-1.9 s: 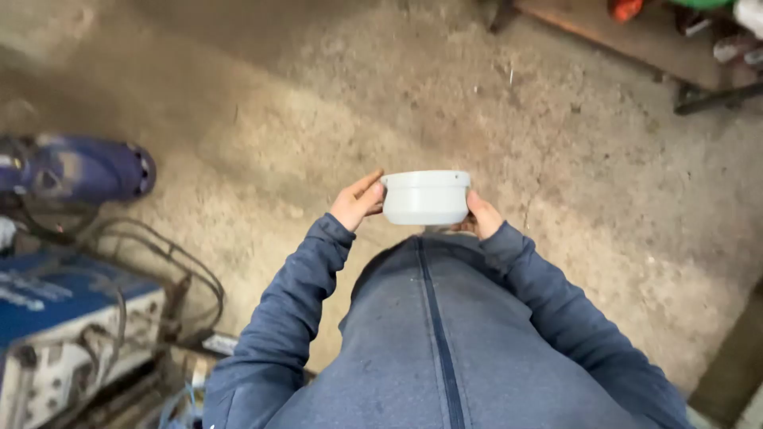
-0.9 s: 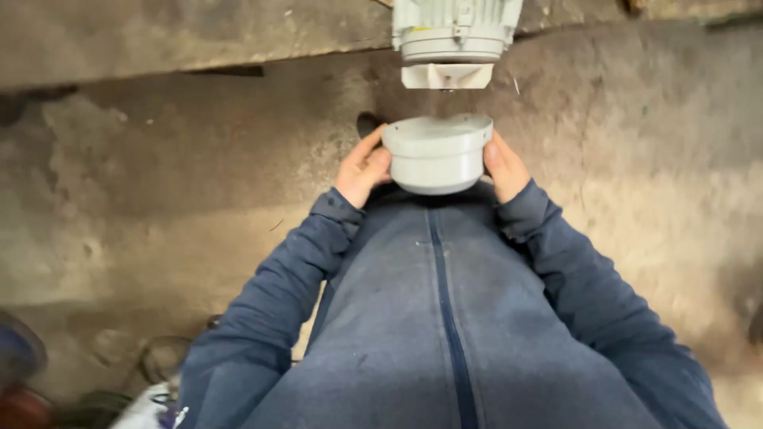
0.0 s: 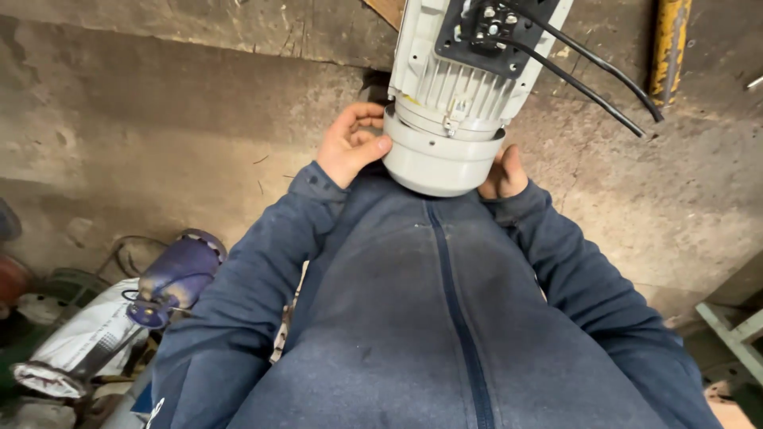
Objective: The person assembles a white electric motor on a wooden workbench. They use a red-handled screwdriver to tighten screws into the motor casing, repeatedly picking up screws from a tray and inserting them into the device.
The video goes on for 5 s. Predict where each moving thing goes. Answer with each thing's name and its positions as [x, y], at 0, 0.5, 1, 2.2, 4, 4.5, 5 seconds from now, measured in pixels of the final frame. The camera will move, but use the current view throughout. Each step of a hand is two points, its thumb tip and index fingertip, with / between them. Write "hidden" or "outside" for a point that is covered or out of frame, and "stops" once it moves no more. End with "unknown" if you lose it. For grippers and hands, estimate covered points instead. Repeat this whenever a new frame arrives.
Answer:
white motor fan cover: [441, 158] [436, 171] [438, 174] [379, 99] stops
left hand: [386, 144]/[380, 114] [393, 156]/[401, 102] [391, 153]/[405, 107] [341, 100]/[355, 104] [286, 150]/[304, 168] [287, 159]/[286, 162] [293, 153]/[293, 156]
right hand: [517, 148]/[465, 127] [509, 154]/[469, 124] [512, 156]/[473, 130] [529, 147]/[497, 122] unknown

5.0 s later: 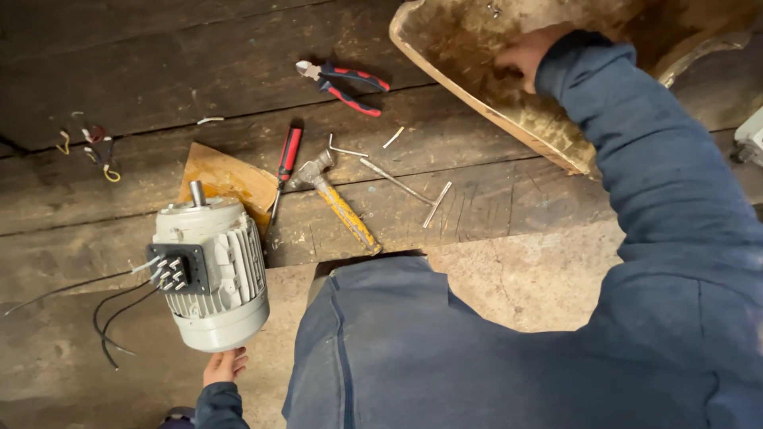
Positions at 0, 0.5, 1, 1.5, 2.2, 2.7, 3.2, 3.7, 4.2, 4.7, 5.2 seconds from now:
white motor fan cover: [223, 328] [223, 328] [223, 328] [223, 328] [238, 347] [239, 344] [236, 345] stops
small metal screw: hidden hidden [402, 179] [252, 321] [235, 331] [229, 335] [234, 330] [239, 324] [231, 328] [233, 326] hidden
left hand: [231, 342]/[236, 341] [239, 343]/[246, 343] [252, 326]/[258, 321] [248, 366]/[197, 329] [264, 349]/[212, 324] [266, 347]/[214, 321] [262, 343]/[210, 322] [262, 342]/[209, 321] [260, 343]/[209, 321] [256, 346]/[210, 323] [255, 347]/[212, 325]
right hand: [523, 83]/[501, 52] [533, 58]/[525, 41] [405, 193]/[402, 189] [258, 323]/[247, 321] [243, 331]/[227, 332] [233, 336]/[227, 333] [234, 331]/[236, 329] [240, 327]/[241, 321] [233, 329]/[231, 328] [237, 328]/[231, 322] [244, 326]/[245, 318]

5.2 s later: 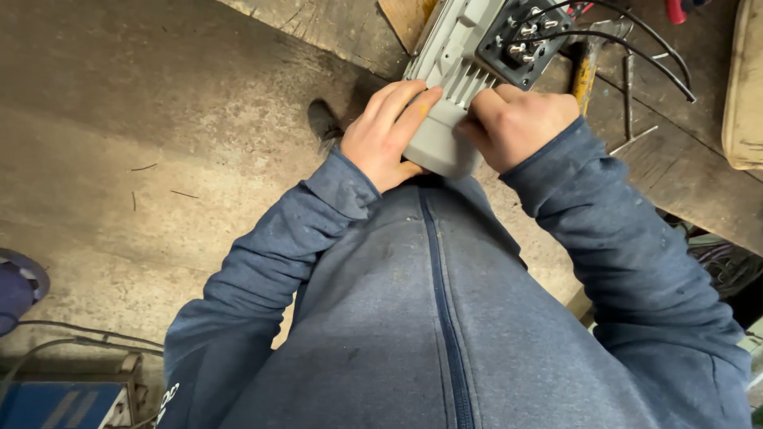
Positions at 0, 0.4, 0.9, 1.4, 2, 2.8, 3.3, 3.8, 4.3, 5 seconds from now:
white motor fan cover: [442, 141] [439, 143] [440, 148] [444, 149] [441, 152] [453, 153] [443, 157] [458, 160] [482, 158] [470, 154]
red-handled screwdriver: [579, 10] [579, 10] [579, 10] [579, 10] [579, 10] [579, 10] [579, 10] [579, 10] [607, 1] [728, 43]
left hand: [423, 163]/[437, 91] [421, 167]/[440, 93] [424, 168]/[445, 97] [428, 169]/[449, 101] [429, 171]/[449, 104] [425, 172]/[448, 106] [425, 173]/[448, 109] [433, 177]/[452, 113] [454, 193]/[453, 108] [419, 145]/[399, 102]
right hand: [464, 125]/[487, 114] [459, 122]/[484, 121] [459, 111]/[493, 129] [465, 130]/[490, 130] [463, 128]/[491, 131] [491, 117]/[523, 133] [469, 132]/[490, 136] [508, 123]/[534, 141] [607, 4]/outside [745, 54]/outside

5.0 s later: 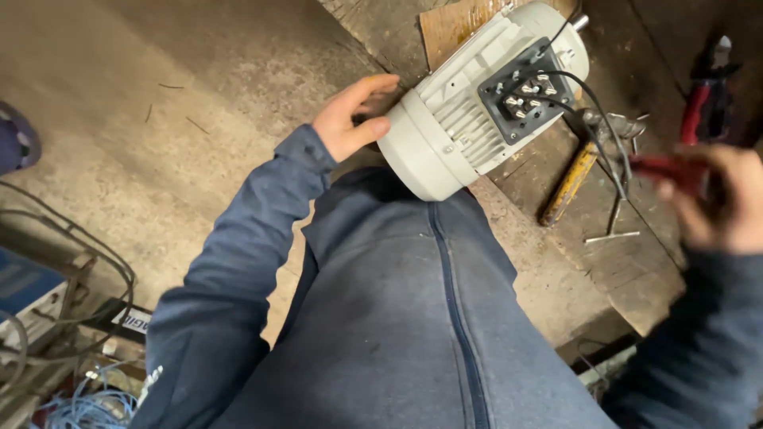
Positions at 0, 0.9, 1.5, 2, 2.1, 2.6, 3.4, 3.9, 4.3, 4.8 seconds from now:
white motor fan cover: [422, 153] [407, 140] [406, 142] [408, 144] [406, 143] [409, 145] stops
red-handled screwdriver: [650, 166] [444, 149] [433, 153] [453, 154] [451, 153] [458, 151] [485, 136] [393, 163] [362, 175] [404, 155]
small metal screw: [448, 148] [424, 136] [422, 137] [428, 141] [428, 141] [433, 145] [438, 146] [418, 142] [413, 145] [413, 146]
left hand: [384, 121]/[388, 76] [362, 123]/[386, 99] [364, 122]/[387, 101] [365, 124]/[387, 100] [363, 123]/[387, 99] [365, 126]/[388, 103] [366, 127]/[389, 104] stops
right hand: [663, 187]/[694, 168] [476, 193]/[495, 172] [467, 202]/[482, 178] [492, 199]/[503, 167] [494, 195]/[501, 164] [515, 190]/[498, 163] [538, 162]/[531, 144] [448, 220]/[436, 210] [421, 246]/[402, 235] [463, 205]/[439, 189]

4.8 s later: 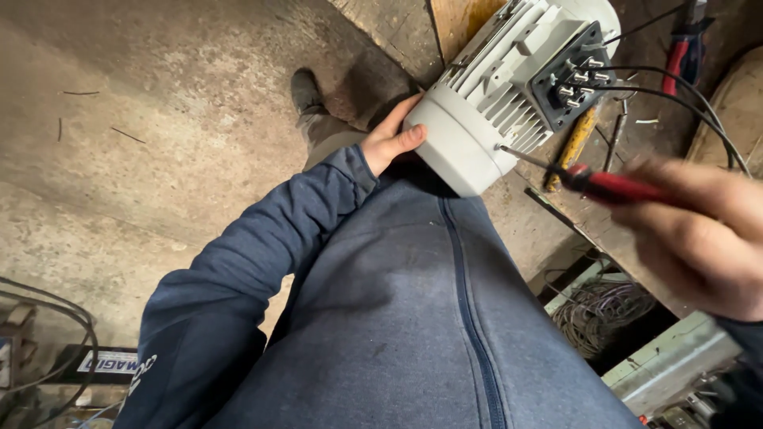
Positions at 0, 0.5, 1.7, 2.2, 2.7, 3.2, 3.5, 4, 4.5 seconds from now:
red-handled screwdriver: [590, 182] [588, 183] [571, 194] [561, 177] [546, 193] [546, 195] [565, 184] [565, 197] [570, 200]
right hand: [636, 224]/[622, 213] [605, 230]/[640, 172] [619, 244]/[611, 207] [592, 218]/[595, 193] [570, 220]/[581, 203] [566, 234]/[570, 203] [572, 210]/[607, 177] [564, 237]/[603, 198] [568, 232]/[598, 205]

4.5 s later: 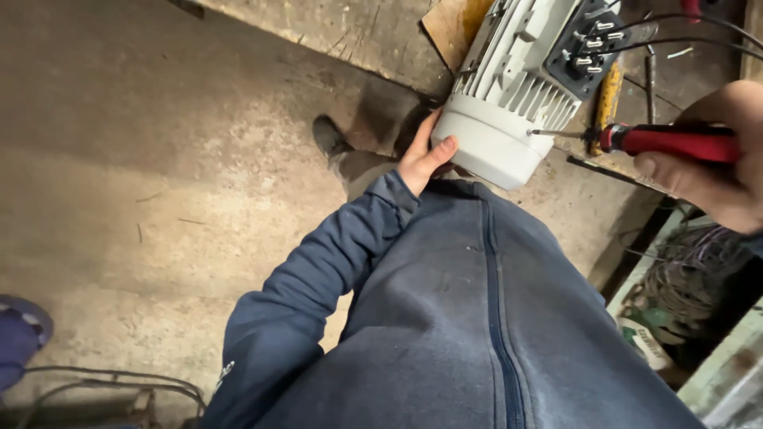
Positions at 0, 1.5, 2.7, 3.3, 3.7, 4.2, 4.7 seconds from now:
white motor fan cover: [491, 143] [499, 143] [500, 141] [494, 138] [492, 133] [485, 125] [498, 143]
red-handled screwdriver: [629, 139] [610, 139] [595, 155] [610, 150] [626, 146] [603, 154] [629, 185]
small metal screw: [529, 132] [516, 137] [520, 140] [524, 137] [526, 145] [529, 139] [519, 147]
left hand: [450, 140]/[447, 107] [442, 144]/[442, 111] [445, 147]/[443, 115] [447, 150]/[442, 116] [448, 150]/[444, 114] [451, 153]/[441, 112] [443, 156]/[436, 119]
right hand: [642, 173]/[663, 132] [620, 164]/[631, 120] [661, 173]/[633, 154] [660, 163]/[646, 144] [643, 163]/[629, 154] [641, 184]/[620, 159] [644, 216]/[639, 171]

